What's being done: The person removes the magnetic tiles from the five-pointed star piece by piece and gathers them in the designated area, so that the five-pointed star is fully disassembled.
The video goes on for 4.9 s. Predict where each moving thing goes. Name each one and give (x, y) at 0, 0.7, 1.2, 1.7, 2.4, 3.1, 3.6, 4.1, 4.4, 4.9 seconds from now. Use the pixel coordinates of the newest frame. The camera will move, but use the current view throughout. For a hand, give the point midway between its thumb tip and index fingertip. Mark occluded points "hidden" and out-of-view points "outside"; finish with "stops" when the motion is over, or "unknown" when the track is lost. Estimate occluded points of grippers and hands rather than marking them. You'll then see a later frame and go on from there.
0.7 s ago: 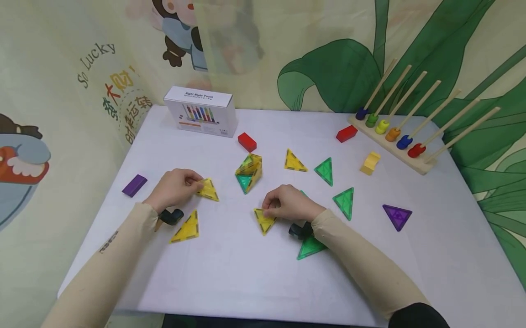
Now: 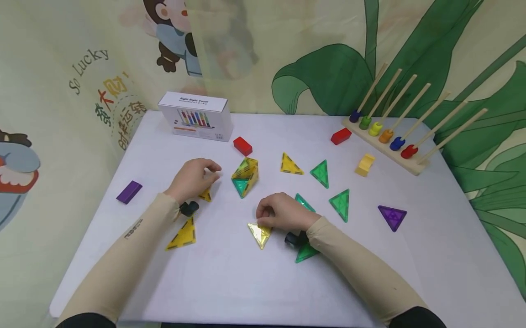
yellow triangular magnetic tile: (251, 181) (260, 181) (256, 175) (263, 177) (257, 168) stops
yellow triangular magnetic tile: (251, 169) (251, 176) (248, 178) (247, 180) (243, 183) (241, 193) (244, 189) (252, 199) (253, 199) (247, 182)
teal triangular magnetic tile: (240, 186) (253, 191) (255, 192) (254, 196) (254, 196) (253, 199) (254, 199) (262, 202) (261, 204) (254, 203)
yellow triangular magnetic tile: (247, 165) (251, 167) (250, 168) (252, 172) stops
left hand: (217, 175) (243, 182) (248, 188) (245, 191) (241, 196) (242, 191) (242, 192) (241, 184) (240, 182) (246, 193)
right hand: (257, 223) (260, 186) (258, 181) (268, 182) (260, 174) (245, 185) (248, 186) (253, 189) (254, 190) (251, 186)

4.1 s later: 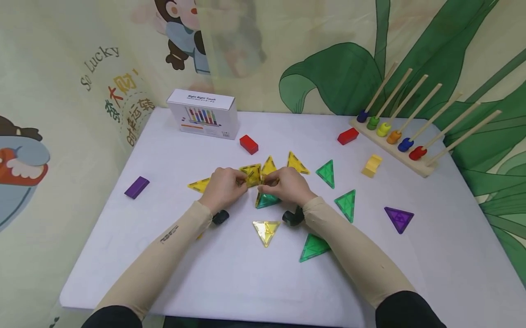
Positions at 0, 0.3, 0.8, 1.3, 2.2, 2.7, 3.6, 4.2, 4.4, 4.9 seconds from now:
yellow triangular magnetic tile: (258, 198) (258, 198) (253, 181) (239, 183) (167, 211) (156, 213) stops
yellow triangular magnetic tile: (255, 173) (254, 169) (254, 170) (254, 170) (254, 170) (254, 170) (246, 173) (253, 173) (253, 171) (245, 166)
yellow triangular magnetic tile: (247, 174) (246, 173) (243, 174) (243, 174) (243, 174) (243, 174) (239, 175) (232, 177) (230, 178) (228, 182)
light green triangular magnetic tile: hidden hidden hidden hidden (246, 174) (246, 174) (243, 192) (239, 195) stops
left hand: (247, 183) (246, 180) (252, 191) (235, 192) (159, 213) (226, 172) (236, 182) (231, 191) (230, 192) (229, 195)
right hand: (259, 188) (259, 189) (257, 185) (259, 193) (267, 189) (269, 185) (245, 183) (254, 180) (254, 175) (248, 171)

